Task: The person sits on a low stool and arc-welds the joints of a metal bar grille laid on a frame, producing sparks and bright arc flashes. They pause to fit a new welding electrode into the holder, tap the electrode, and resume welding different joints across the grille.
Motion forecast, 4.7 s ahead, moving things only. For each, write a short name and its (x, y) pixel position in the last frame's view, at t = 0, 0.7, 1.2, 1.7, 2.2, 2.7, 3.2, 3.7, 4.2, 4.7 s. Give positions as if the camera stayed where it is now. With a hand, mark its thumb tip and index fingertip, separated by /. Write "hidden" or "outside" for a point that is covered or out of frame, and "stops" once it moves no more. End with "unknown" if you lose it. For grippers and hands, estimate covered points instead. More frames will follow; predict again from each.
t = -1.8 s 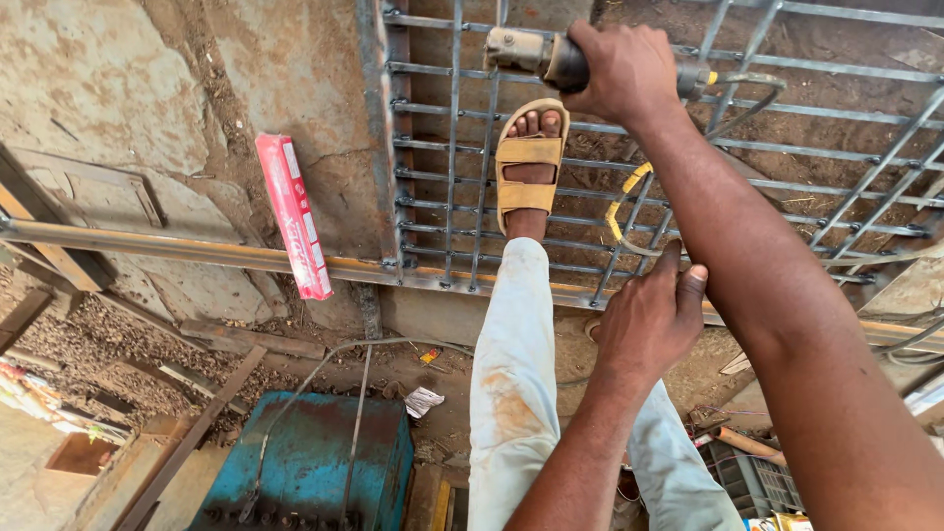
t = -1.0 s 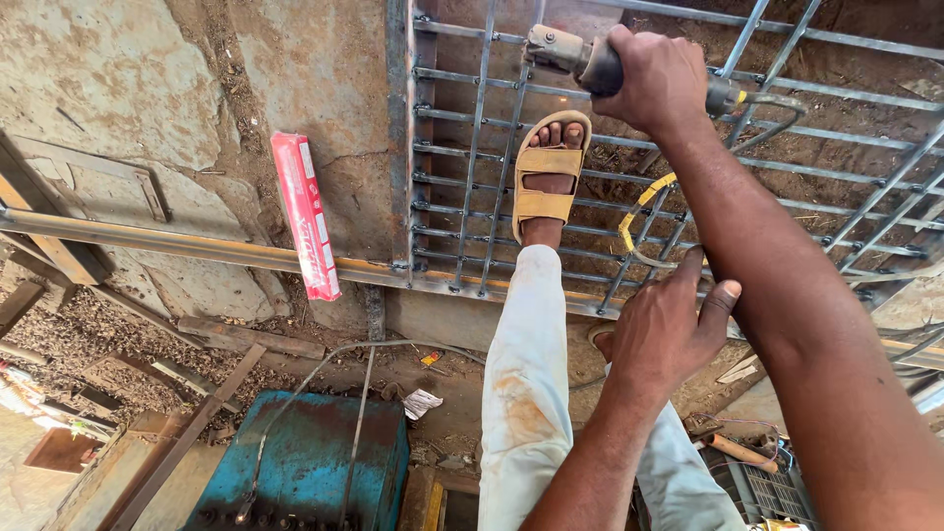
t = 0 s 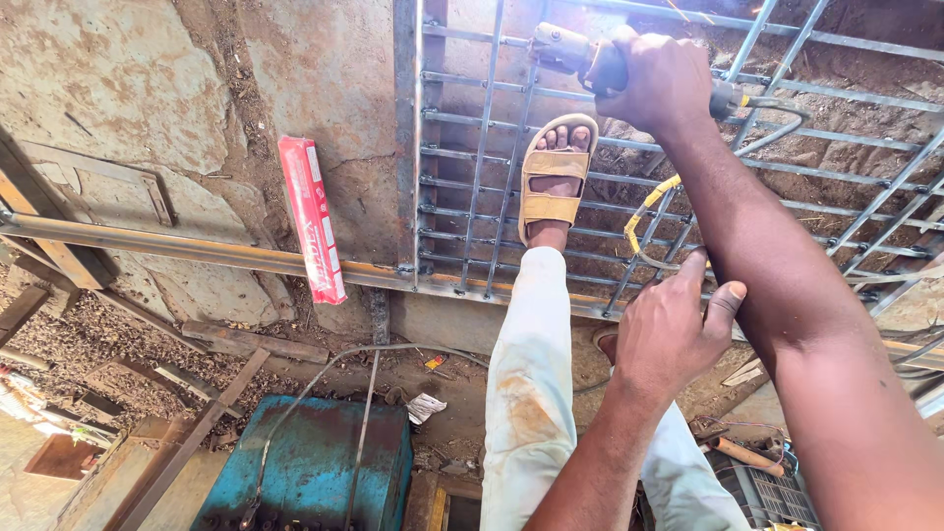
black welding electrode holder with cable: (625, 71) (624, 66) (611, 73) (587, 51) (593, 52) (592, 52) (591, 52) (589, 51) stops
left hand: (738, 286)/(705, 264) (738, 287)/(702, 248) (736, 284)/(704, 242) (707, 274)/(673, 231) stops
right hand: (605, 100)/(619, 51) (605, 101)/(622, 51) (594, 99)/(609, 53) (574, 79)/(589, 39) (576, 82)/(592, 39) (578, 81)/(595, 39) (574, 82)/(591, 38) stops

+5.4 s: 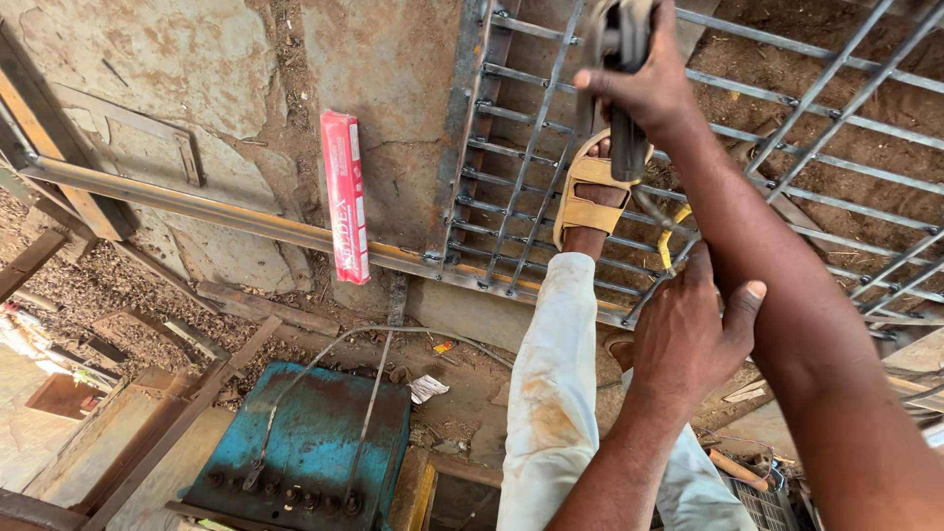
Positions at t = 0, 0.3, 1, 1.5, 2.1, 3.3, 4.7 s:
black welding electrode holder with cable: (628, 77) (622, 60) (636, 39) (637, 36) (636, 34) (627, 30) (601, 79)
left hand: (759, 287)/(706, 244) (750, 268)/(683, 222) (771, 259)/(699, 209) (777, 258)/(704, 207) (778, 254)/(706, 200) (605, 90)/(571, 44) (584, 132)/(553, 90)
right hand: (581, 81)/(624, 7) (586, 51)/(610, 1) (600, 23)/outside (597, 18)/outside (590, 18)/outside (583, 29)/outside (563, 84)/(584, 37)

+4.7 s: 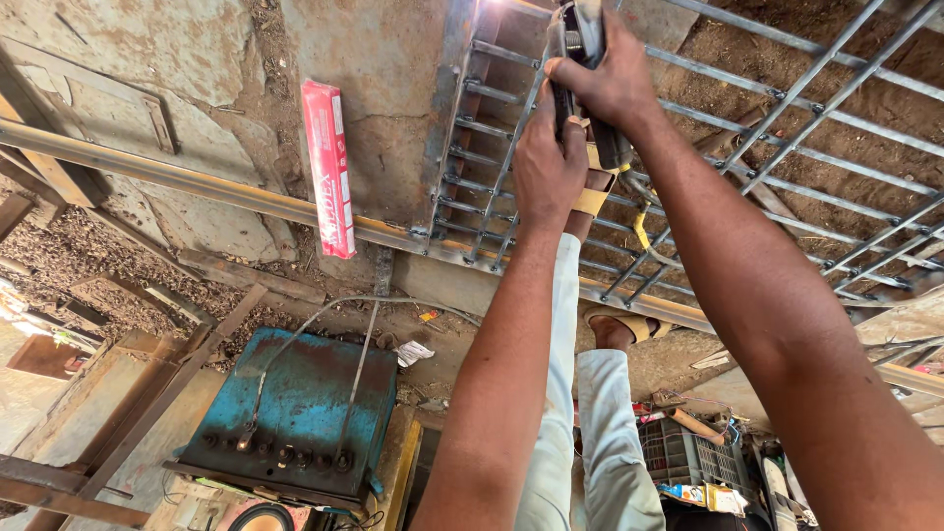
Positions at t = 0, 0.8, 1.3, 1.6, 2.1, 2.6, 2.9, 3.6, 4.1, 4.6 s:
black welding electrode holder with cable: (593, 65) (595, 69) (594, 70) (593, 70) (565, 101) stops
left hand: (573, 121)/(544, 75) (576, 120)/(546, 76) (572, 123)/(546, 78) (573, 127)/(546, 82) (555, 159)/(530, 122) stops
right hand: (554, 66)/(578, 16) (558, 69)/(582, 30) (556, 67)/(579, 32) (558, 71)/(586, 22) (535, 112)/(555, 69) (531, 107)/(545, 61) stops

